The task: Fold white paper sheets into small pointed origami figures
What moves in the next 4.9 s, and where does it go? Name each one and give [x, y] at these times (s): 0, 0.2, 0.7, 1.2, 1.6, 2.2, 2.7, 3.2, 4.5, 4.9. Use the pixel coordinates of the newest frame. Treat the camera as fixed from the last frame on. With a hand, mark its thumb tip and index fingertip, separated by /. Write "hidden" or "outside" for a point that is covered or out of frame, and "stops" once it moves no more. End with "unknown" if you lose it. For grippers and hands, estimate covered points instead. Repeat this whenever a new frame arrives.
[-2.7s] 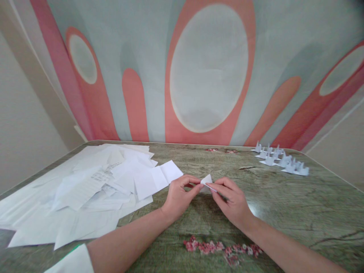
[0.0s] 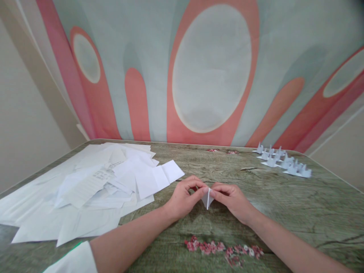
left hand: [208, 190]/[209, 194] [208, 190]/[209, 195] [209, 192]/[207, 197] [212, 198]/[210, 189] [210, 193]/[209, 194] [214, 196]/[214, 193] [212, 197]/[210, 187] [213, 207]/[210, 180] [207, 185]/[207, 196] [209, 188]/[208, 198]
right hand: [210, 193]/[209, 200] [210, 194]/[209, 202] [209, 196]/[208, 203] [211, 193]/[211, 199] [209, 195]/[211, 200] [211, 190]/[213, 194] [210, 188]/[212, 195] [212, 189]/[215, 198] [212, 188]/[213, 194] [211, 190]/[214, 198]

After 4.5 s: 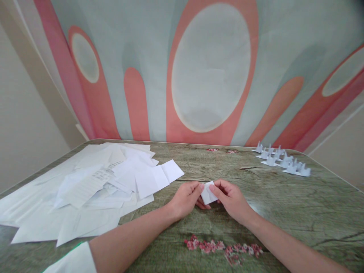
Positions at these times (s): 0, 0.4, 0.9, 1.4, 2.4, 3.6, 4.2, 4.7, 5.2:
small folded white paper: [209, 193] [209, 193] [206, 202] [205, 193] [206, 186] [208, 191] [208, 192] stops
left hand: [207, 185]/[206, 196] [209, 187]/[208, 197] [209, 191]/[207, 194] [203, 182]/[200, 189] [201, 181]/[198, 196] [205, 186]/[206, 187] [206, 189]/[208, 190] [208, 191]/[208, 194] [207, 189]/[208, 194]
right hand: [211, 188]/[212, 194] [210, 190]/[213, 197] [206, 199]/[215, 205] [205, 197]/[210, 204] [220, 182]/[220, 190] [220, 190]/[211, 181] [215, 193]/[215, 197] [212, 195]/[215, 199] [212, 193]/[214, 200]

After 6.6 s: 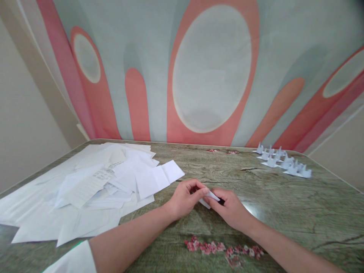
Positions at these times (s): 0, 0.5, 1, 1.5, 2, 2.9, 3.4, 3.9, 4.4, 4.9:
small folded white paper: [209, 198] [206, 193] [208, 186] [210, 192] [210, 193] [206, 187] [208, 189] stops
left hand: [210, 191]/[207, 195] [205, 184]/[202, 189] [205, 184]/[203, 190] [206, 188]/[204, 199] [204, 186]/[202, 199] [199, 190]/[205, 189] [202, 191]/[206, 193] [205, 193]/[207, 195] [203, 193]/[207, 194] [201, 192]/[206, 194]
right hand: [207, 198]/[213, 208] [206, 198]/[208, 206] [209, 194]/[210, 202] [215, 187]/[212, 192] [215, 187]/[216, 197] [215, 191]/[212, 191] [220, 193]/[213, 190] [219, 193]/[212, 189] [219, 193]/[212, 190] [220, 193]/[214, 187]

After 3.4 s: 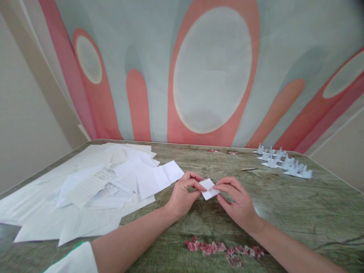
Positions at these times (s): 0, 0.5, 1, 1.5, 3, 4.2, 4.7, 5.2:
left hand: [202, 191]/[206, 193] [205, 193]/[208, 195] [203, 193]/[207, 194] [202, 192]/[206, 194] [210, 202]/[211, 195] [210, 207]/[206, 203] [205, 208]/[207, 203] [204, 214]/[207, 205]
right hand: [220, 194]/[213, 190] [220, 193]/[213, 189] [220, 193]/[212, 190] [221, 193]/[215, 187] [214, 192]/[210, 193] [214, 196]/[215, 200] [212, 194]/[216, 199] [213, 205]/[212, 205]

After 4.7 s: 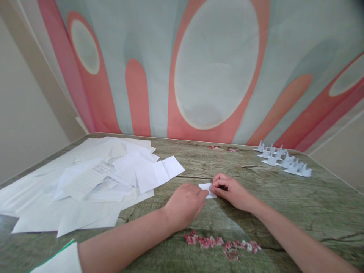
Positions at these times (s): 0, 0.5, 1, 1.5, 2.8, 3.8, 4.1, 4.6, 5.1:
left hand: [204, 203]/[206, 199] [202, 209]/[206, 201] [201, 211]/[202, 203] [199, 207]/[203, 202] [204, 217]/[205, 200] [205, 217]/[205, 202] [206, 218]/[204, 203] stops
right hand: [211, 190]/[215, 195] [212, 200]/[211, 200] [212, 195]/[212, 198] [211, 192]/[214, 197] [212, 191]/[212, 194] [213, 191]/[212, 195] [213, 191]/[213, 195] [212, 191]/[214, 190] [215, 192]/[212, 190]

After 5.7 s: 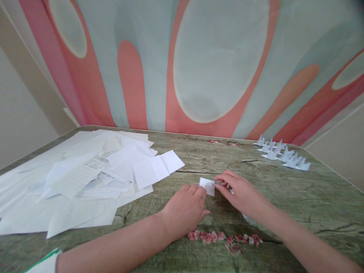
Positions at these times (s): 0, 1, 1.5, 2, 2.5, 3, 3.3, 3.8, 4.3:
left hand: [209, 215]/[204, 198] [202, 197]/[203, 192] [201, 192]/[202, 194] [200, 190]/[200, 192] [203, 196]/[209, 192] [209, 214]/[209, 193] stops
right hand: [219, 187]/[214, 184] [213, 193]/[216, 197] [213, 189]/[214, 195] [214, 188]/[215, 192] [213, 188]/[213, 189] [213, 188]/[214, 190] [213, 188]/[212, 187] [229, 199]/[211, 189] [225, 202]/[213, 192]

